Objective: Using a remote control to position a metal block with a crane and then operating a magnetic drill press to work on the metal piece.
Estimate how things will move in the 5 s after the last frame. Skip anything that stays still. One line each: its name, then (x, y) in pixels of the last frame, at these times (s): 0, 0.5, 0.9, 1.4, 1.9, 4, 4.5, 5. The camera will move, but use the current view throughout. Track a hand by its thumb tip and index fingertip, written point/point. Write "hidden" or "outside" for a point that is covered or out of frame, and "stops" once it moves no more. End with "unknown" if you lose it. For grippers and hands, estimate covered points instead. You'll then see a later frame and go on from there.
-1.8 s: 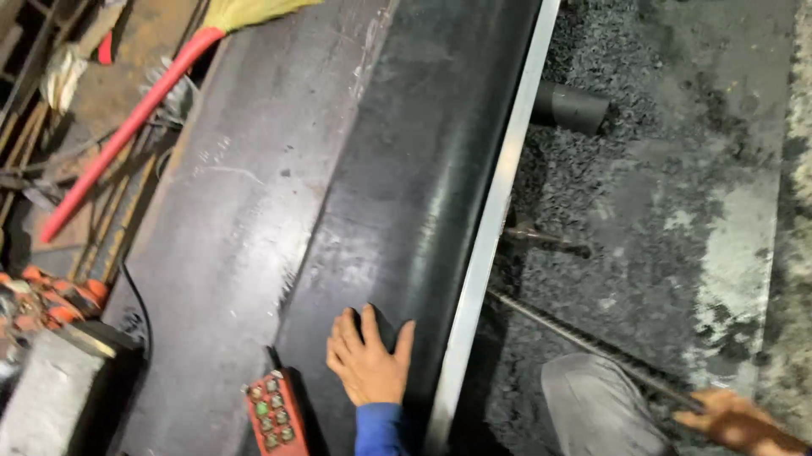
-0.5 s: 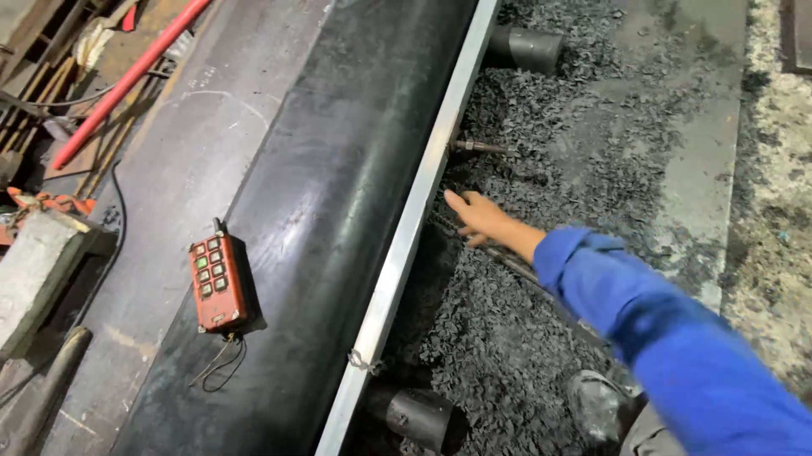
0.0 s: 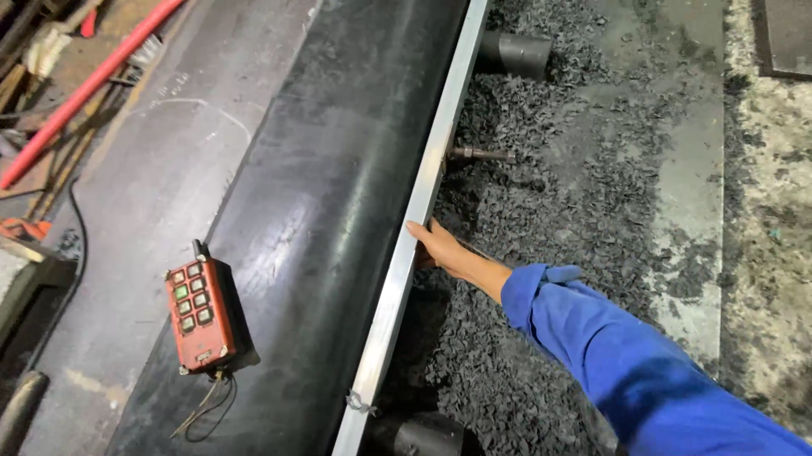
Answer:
right hand: (412, 219)/(416, 211) (454, 275)/(458, 254) (592, 290)/(602, 277) (567, 407)/(552, 391) (506, 348)/(504, 322) unknown

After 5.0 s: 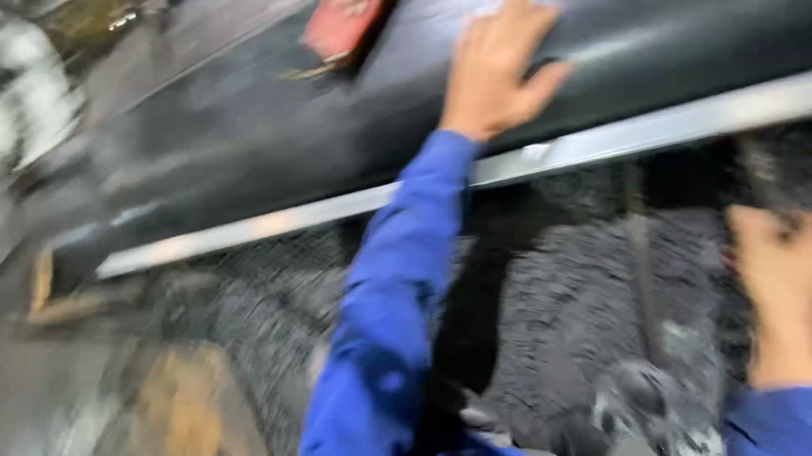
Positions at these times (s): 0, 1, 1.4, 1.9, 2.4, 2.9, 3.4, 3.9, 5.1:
threaded steel bolt: (759, 171) (760, 205) (753, 187) (756, 180) (743, 202) (770, 185) (770, 185) (770, 185) hidden
left hand: (563, 68)/(552, 8) (554, 81)/(531, 20) (567, 95)/(547, 28) (591, 31)/outside outside outside outside outside outside
right hand: (751, 213)/(795, 223) (722, 212)/(746, 240) (715, 206)/(745, 234) (720, 203)/(738, 228) (711, 231)/(741, 252) (655, 395)/(697, 329) (801, 381)/(801, 374) outside unknown

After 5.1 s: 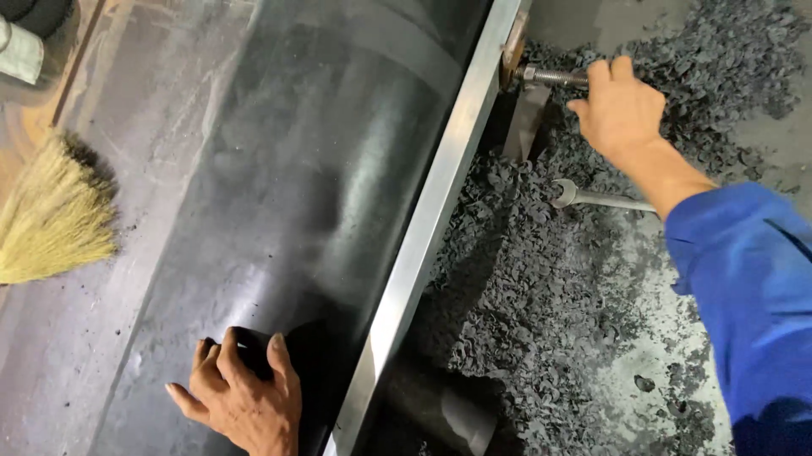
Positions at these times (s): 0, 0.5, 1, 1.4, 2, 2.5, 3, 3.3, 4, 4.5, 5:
threaded steel bolt: (571, 79) (556, 94) (545, 87) (546, 82) (541, 92) (534, 89) (540, 92) (531, 92) (546, 92) (531, 98) (546, 93)
right hand: (576, 98)/(599, 72) (573, 105)/(605, 93) (575, 92)/(592, 80) (587, 99)/(584, 86) (586, 87)/(581, 86) (590, 73)/(586, 74) (596, 72)/(590, 87) (587, 72)/(579, 73) (593, 89)/(584, 102) (580, 89)/(577, 81) (589, 73)/(586, 78)

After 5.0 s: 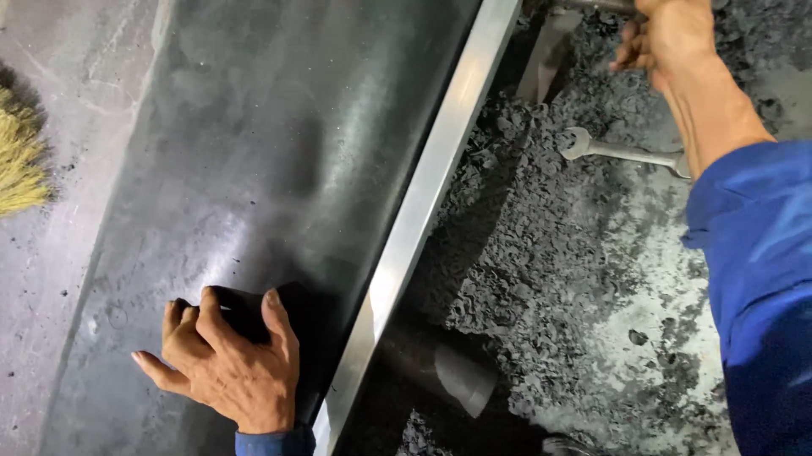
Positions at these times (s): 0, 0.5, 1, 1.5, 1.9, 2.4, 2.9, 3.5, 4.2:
threaded steel bolt: (609, 3) outside outside outside outside (601, 9) (589, 16) (582, 21) outside
double open-ended wrench: (631, 153) (640, 160) (669, 194) (765, 80) (745, 9) (621, 27) (646, 6) (668, 43) (683, 57)
right hand: outside (637, 182)/(648, 157) (673, 204)/(649, 175) (735, 71)/(727, 76) outside/(700, 16) (698, 15)/(692, 49) (657, 7)/(650, 37) (702, 17)/(687, 39) (670, 51)/(682, 49)

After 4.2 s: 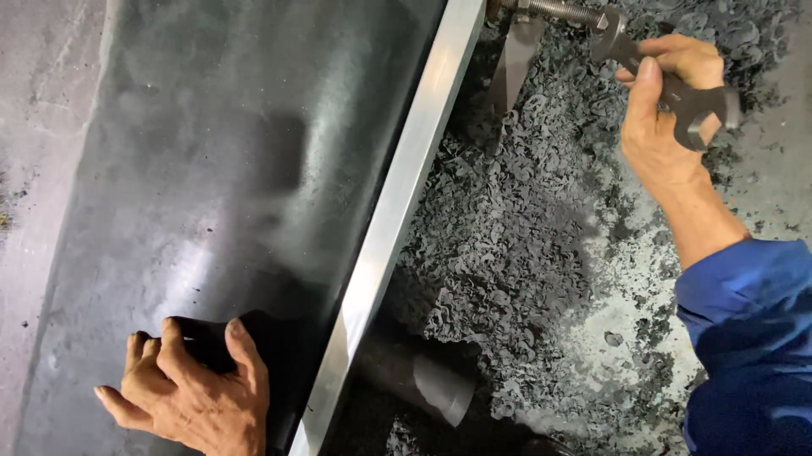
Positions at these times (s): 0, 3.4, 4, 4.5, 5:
threaded steel bolt: (562, 10) (560, 26) hidden hidden (550, 24)
double open-ended wrench: (662, 79) (691, 52) (651, 38) (654, 48) (659, 62)
left hand: (230, 327)/(170, 329) (358, 404)/(341, 378) (356, 403)/(339, 378) (359, 395)/(345, 371) (356, 386)/(342, 359)
right hand: (649, 69)/(661, 67) (712, 41)/(697, 41) (681, 35)/(679, 43) unknown

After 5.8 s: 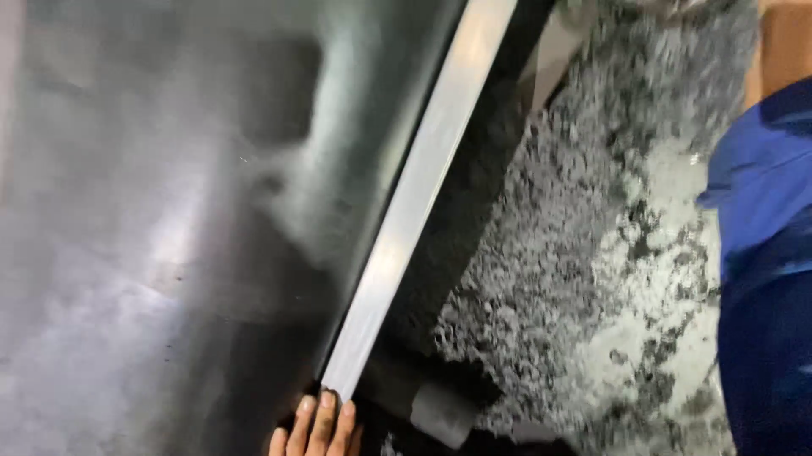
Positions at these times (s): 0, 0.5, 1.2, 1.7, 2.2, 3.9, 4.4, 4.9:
double open-ended wrench: (765, 40) outside (732, 67) hidden hidden hidden hidden hidden
left hand: (356, 421)/(346, 400) (349, 402)/(340, 380) (348, 398)/(338, 370) (341, 403)/(333, 384) (339, 397)/(332, 371) (593, 246)/(661, 241) unknown

